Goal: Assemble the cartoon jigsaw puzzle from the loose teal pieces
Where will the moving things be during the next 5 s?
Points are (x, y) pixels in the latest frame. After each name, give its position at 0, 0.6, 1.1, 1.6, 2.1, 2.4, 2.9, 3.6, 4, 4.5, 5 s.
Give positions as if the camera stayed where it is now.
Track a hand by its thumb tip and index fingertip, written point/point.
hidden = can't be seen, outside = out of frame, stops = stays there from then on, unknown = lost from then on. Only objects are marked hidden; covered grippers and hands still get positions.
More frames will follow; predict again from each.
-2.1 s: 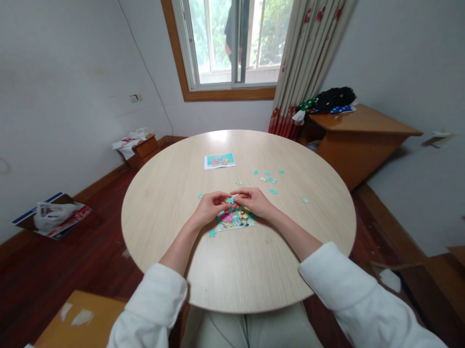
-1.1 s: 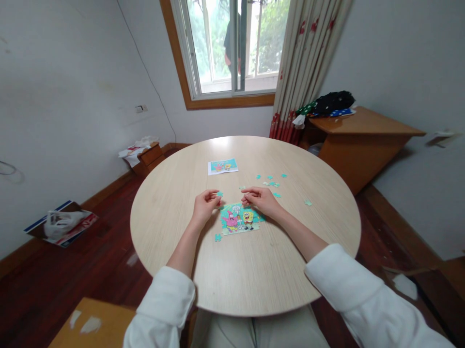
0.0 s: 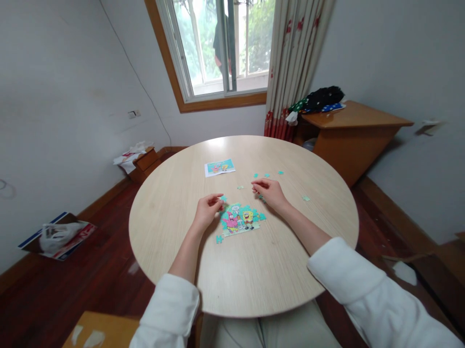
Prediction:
teal puzzle piece: (224, 198) (215, 196) (216, 201) stops
pale green puzzle piece: (240, 188) (240, 188) (240, 188) (240, 188) (240, 188) (240, 188) (240, 188) (240, 188) (240, 188) (247, 187) (253, 186)
left hand: (225, 201)/(223, 197) (214, 198)/(214, 196) (213, 203)/(216, 200) (213, 203)/(216, 201) (213, 203)/(214, 197) (214, 203)/(214, 196) (213, 203)/(213, 196) (208, 198)/(211, 198) (206, 198)/(210, 199) stops
right hand: (251, 186)/(250, 186) (253, 188)/(249, 188) (252, 189)/(248, 189) (252, 188)/(248, 189) (252, 188)/(247, 188) (252, 188)/(247, 188) (252, 188)/(247, 189) (253, 190)/(248, 190) (247, 193)/(239, 189) (248, 191)/(244, 192) (255, 189)/(250, 185)

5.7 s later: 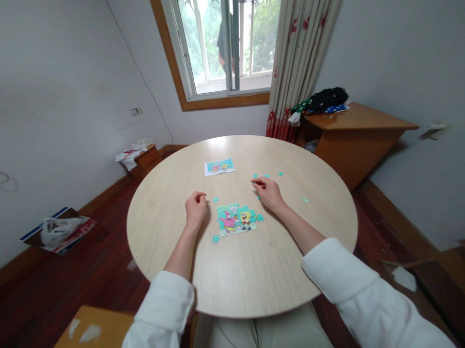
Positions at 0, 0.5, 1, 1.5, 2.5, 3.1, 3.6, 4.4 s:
partly assembled cartoon jigsaw puzzle: (237, 218) (237, 218) (237, 218) (237, 218) (237, 218) (237, 218) (236, 215) (230, 203)
pale green puzzle piece: (254, 187) (249, 191) stops
left hand: (203, 197)/(207, 197) (203, 197)/(207, 197) (203, 197)/(207, 197) (203, 198)/(207, 197) (203, 197)/(206, 198) (228, 207)/(225, 207) (232, 215)/(233, 214) (221, 206)/(224, 207)
right hand: (254, 184)/(250, 183) (245, 188)/(248, 187) (244, 187)/(245, 189) (245, 191)/(244, 188) (245, 191)/(245, 186) (252, 187)/(248, 184) (252, 188)/(248, 185) (249, 190)/(243, 187)

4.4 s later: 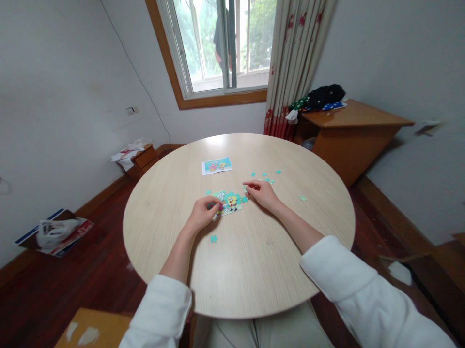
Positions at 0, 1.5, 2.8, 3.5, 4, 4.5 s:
left hand: (219, 206)/(222, 206) (224, 216)/(230, 209) (224, 216)/(231, 210) (224, 215)/(230, 211) (223, 210)/(225, 214) (222, 209)/(225, 207)
right hand: (246, 188)/(241, 185) (244, 193)/(241, 192) (244, 194)/(241, 195) (246, 190)/(243, 192) (268, 182)/(261, 180) (281, 181)/(273, 178)

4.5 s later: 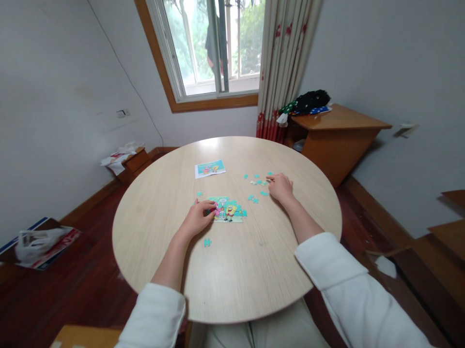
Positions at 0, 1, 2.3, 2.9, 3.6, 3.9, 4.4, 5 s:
left hand: (215, 212)/(218, 210) (192, 199)/(195, 199) (191, 204)/(195, 205) (204, 202)/(207, 201) (218, 213)/(223, 213) (216, 211)/(219, 210) (217, 211)/(220, 210) (218, 213)/(218, 217)
right hand: (273, 183)/(266, 179) (254, 187)/(253, 187) (265, 184)/(265, 182) (264, 185)/(265, 182) (262, 181)/(260, 178) (255, 176)/(257, 175) (256, 180)/(254, 174) (256, 181)/(254, 173)

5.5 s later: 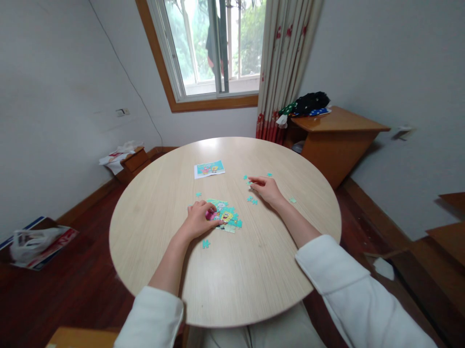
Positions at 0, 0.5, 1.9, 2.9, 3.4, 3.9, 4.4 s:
teal puzzle piece: (250, 182) (248, 183) (245, 187) (245, 186) (236, 200) (234, 206) (234, 207)
left hand: (222, 221)/(216, 214) (220, 218)/(218, 214) (221, 218)/(220, 214) (217, 212)/(215, 212) stops
right hand: (251, 186)/(247, 180) (249, 182)/(249, 180) (246, 188)/(250, 170) (247, 187)/(243, 183) (238, 198)/(236, 199) (237, 206)/(236, 207) (237, 206)/(236, 208)

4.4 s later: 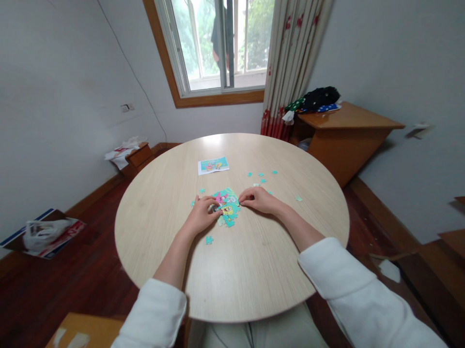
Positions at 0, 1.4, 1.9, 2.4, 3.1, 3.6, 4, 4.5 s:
teal puzzle piece: (193, 203) (193, 203) (193, 203) (193, 203) (193, 203) (193, 203) (196, 199) (199, 195)
left hand: (222, 212)/(220, 208) (223, 211)/(221, 208) (223, 211)/(222, 208) (221, 208)/(222, 205) (221, 207)/(224, 206) (223, 205)/(224, 204) (208, 195)/(212, 200) (196, 194)/(200, 194)
right hand: (241, 203)/(239, 205) (241, 203)/(238, 208) (242, 203)/(239, 207) (244, 198)/(241, 201) (263, 182)/(255, 182) (267, 182)/(260, 180) (257, 186)/(256, 184) (252, 191)/(252, 191)

